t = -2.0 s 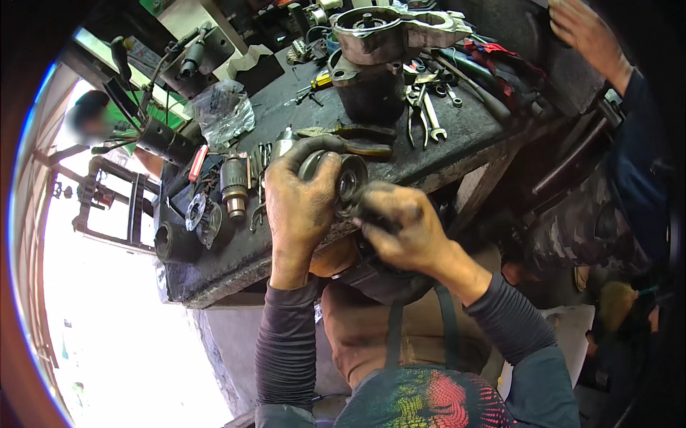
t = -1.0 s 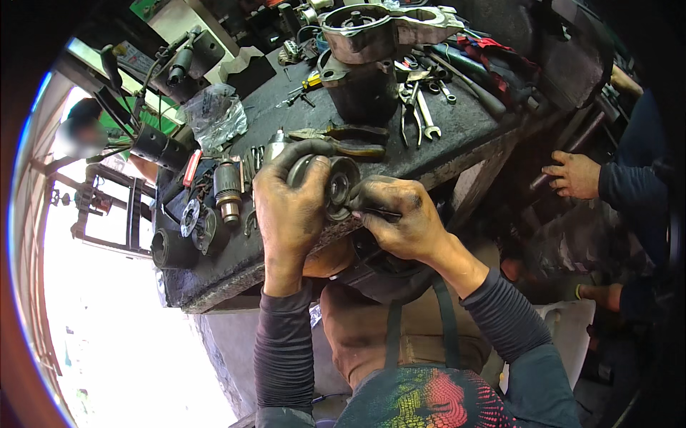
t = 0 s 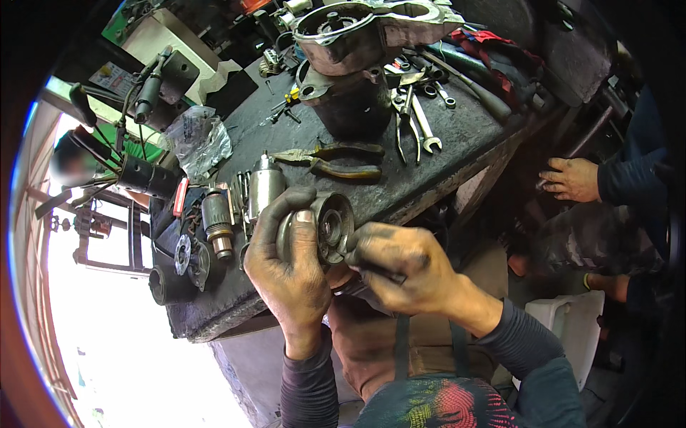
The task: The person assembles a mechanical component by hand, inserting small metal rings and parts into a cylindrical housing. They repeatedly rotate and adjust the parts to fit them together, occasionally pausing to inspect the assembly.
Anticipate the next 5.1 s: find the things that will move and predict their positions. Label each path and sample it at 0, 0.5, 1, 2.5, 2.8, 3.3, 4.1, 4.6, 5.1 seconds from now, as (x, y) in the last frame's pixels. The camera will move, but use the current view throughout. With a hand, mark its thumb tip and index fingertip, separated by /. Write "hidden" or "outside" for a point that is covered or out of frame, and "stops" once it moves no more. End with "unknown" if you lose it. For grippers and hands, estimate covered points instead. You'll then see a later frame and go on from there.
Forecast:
round metal end housing: (324, 228) (324, 230) (321, 231) (316, 230) (280, 222) (347, 201) (311, 199) (308, 205) (307, 206)
thin dark scraper blade: (377, 270) (376, 257) (374, 255) (392, 227) (418, 243) (465, 262) (450, 274) (494, 198) (504, 86)
left hand: (304, 214)/(306, 199) (303, 214)/(304, 196) (301, 217)/(303, 201) (281, 219)/(288, 202) (292, 221)/(295, 196) (350, 208)/(361, 175) (309, 189)/(305, 171) (305, 200)/(305, 184) (303, 202)/(298, 181)
right hand: (364, 269)/(357, 256) (359, 262)/(360, 248) (364, 263)/(352, 244) (363, 240)/(365, 232) (403, 255)/(404, 248) (451, 261)/(454, 255) (441, 273)/(444, 261) (502, 203)/(504, 199) (502, 84)/(506, 87)

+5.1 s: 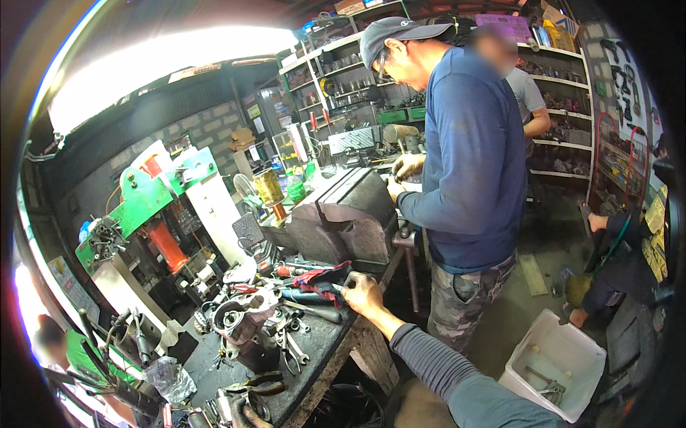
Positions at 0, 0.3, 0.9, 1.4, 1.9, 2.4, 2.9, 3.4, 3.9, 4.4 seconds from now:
round metal end housing: (252, 409) (253, 405) hidden hidden hidden hidden hidden (286, 395) (287, 404) (269, 404)
thin dark scraper blade: (343, 288) (344, 288) (350, 283) (372, 284) (361, 286) (390, 322) (392, 357) (338, 408) (332, 403) (327, 399)
left hand: (248, 407)/(243, 398) (252, 403)/(243, 395) (250, 404)/(244, 398) (249, 406)/(243, 402) (247, 405)/(242, 400) (261, 402)/(251, 388) (264, 409)/(255, 387) (251, 394)/(250, 383) (250, 392)/(259, 377) (234, 395)/(252, 381)
right hand: (341, 288)/(346, 287) (347, 290)/(350, 283) (350, 283)/(351, 281) (373, 285)/(375, 282) (366, 292)/(362, 289) (391, 323)/(391, 320) (395, 361)/(390, 353) (340, 414)/(330, 380) (299, 425)/(291, 382) (316, 409)/(317, 389)

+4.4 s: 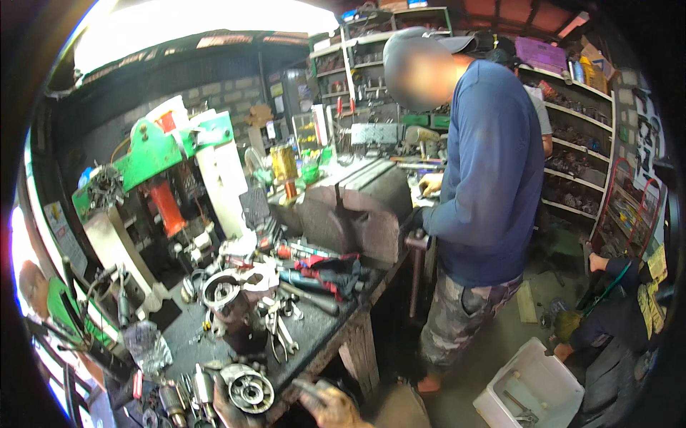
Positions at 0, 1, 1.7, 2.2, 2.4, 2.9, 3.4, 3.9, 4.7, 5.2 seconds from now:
thin dark scraper blade: (311, 394) (252, 391) (253, 391) (255, 399) hidden hidden hidden hidden hidden hidden
left hand: (213, 375)/(234, 362) (229, 369)/(242, 351) (233, 367)/(245, 349) (235, 365)/(246, 349) (233, 365)/(244, 348) (236, 367)/(247, 349) (239, 369)/(250, 352) (240, 370)/(253, 353) (241, 365)/(253, 349) (233, 369)/(252, 365)
right hand: (298, 403)/(301, 381) (252, 395)/(250, 387) (251, 394)/(252, 387) (249, 398)/(251, 392) (250, 397)/(249, 391) (255, 400)/(252, 395) (260, 405)/(255, 399) (260, 403)/(253, 397) (254, 393)/(255, 386) (242, 397)/(244, 386)

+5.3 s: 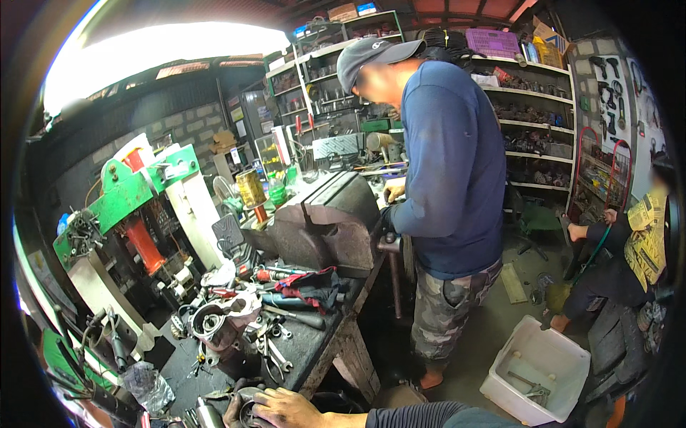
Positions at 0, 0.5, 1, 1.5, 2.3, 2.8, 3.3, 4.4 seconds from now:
round metal end housing: (252, 408) (259, 417) (253, 405) (251, 403) (225, 405) (237, 411) (241, 407) (251, 404)
thin dark scraper blade: hidden (375, 342) hidden hidden (410, 397) (331, 414) (283, 422) (248, 403)
left hand: (235, 394)/(249, 387) (231, 399)/(246, 386) (229, 398)/(250, 393) (228, 398)/(248, 392) (197, 411)/(209, 392) (207, 410)/(222, 395) (210, 404)/(228, 386) (222, 395)/(235, 382)
right hand: (252, 422)/(248, 407) (374, 345)/(373, 339) (315, 302)/(315, 288) (319, 304)/(319, 298) (404, 399)/(401, 395) (336, 415)/(331, 410) (276, 425)/(275, 418) (243, 407)/(242, 400)

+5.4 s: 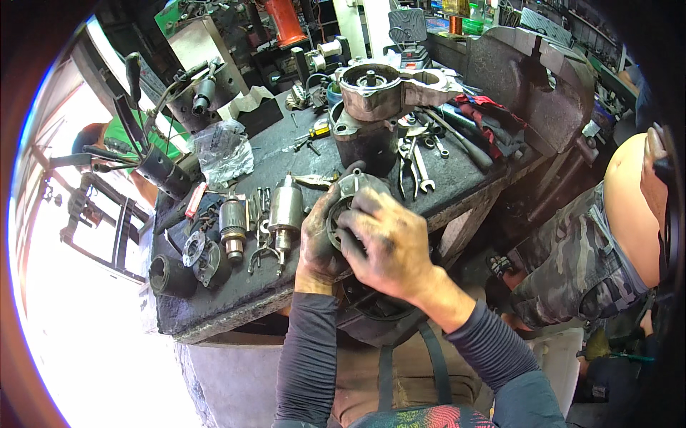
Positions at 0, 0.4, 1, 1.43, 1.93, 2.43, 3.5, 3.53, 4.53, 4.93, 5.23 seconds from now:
round metal end housing: (355, 214) (354, 213) (356, 212) (355, 213) (359, 219) (356, 217) (355, 223) (356, 225) (365, 227) (363, 245) (359, 251)
left hand: (328, 187)/(355, 173) (328, 187)/(357, 171) (326, 187)/(353, 177) (330, 190)/(357, 174) (335, 191)/(364, 176) (335, 192)/(360, 179) (336, 198)/(362, 186) (339, 197)/(362, 186) (356, 215)/(364, 192) (342, 209)/(371, 197) (340, 221)/(359, 206)
right hand: (344, 223)/(351, 215) (344, 224)/(352, 215) (344, 223)/(350, 213) (342, 229)/(350, 221) (355, 241)/(355, 233) (357, 241)/(351, 230) (361, 239)/(354, 231) (361, 240)/(354, 232) (365, 253)/(359, 248) (388, 238)/(393, 227) (381, 232)/(386, 221)

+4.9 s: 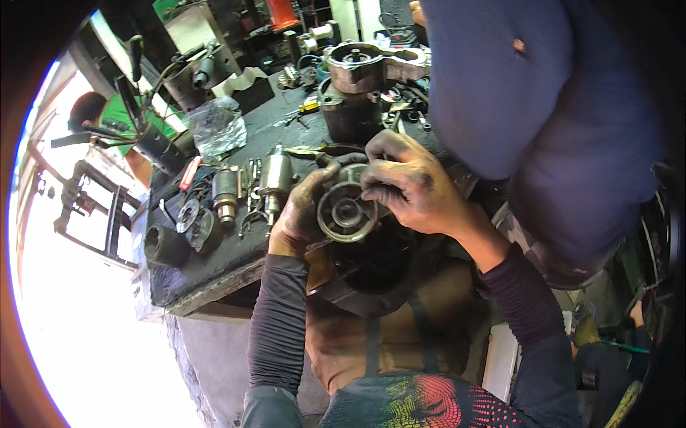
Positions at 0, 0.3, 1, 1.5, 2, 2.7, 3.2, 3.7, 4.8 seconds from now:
round metal end housing: (347, 208) (343, 214) (327, 216) (325, 219) (324, 219) (326, 220) (322, 225) (316, 230) (315, 234)
thin dark scraper blade: (375, 192) (371, 187) (346, 215) hidden hidden hidden hidden hidden hidden
left hand: (327, 173)/(355, 163) (325, 184)/(344, 173) (289, 195)/(312, 185) (300, 194)/(315, 184) (303, 194)/(319, 185) (305, 195)/(319, 187) (302, 195)/(316, 188) (299, 196)/(312, 194) (299, 197)/(312, 195)
right hand: (370, 199)/(374, 188) (363, 195)/(368, 184) (347, 210)/(351, 199) (323, 209)/(327, 200) (322, 222)/(322, 206) (324, 221)/(323, 206) (319, 224)/(320, 206) (317, 233)/(315, 216) (317, 236)/(311, 218)

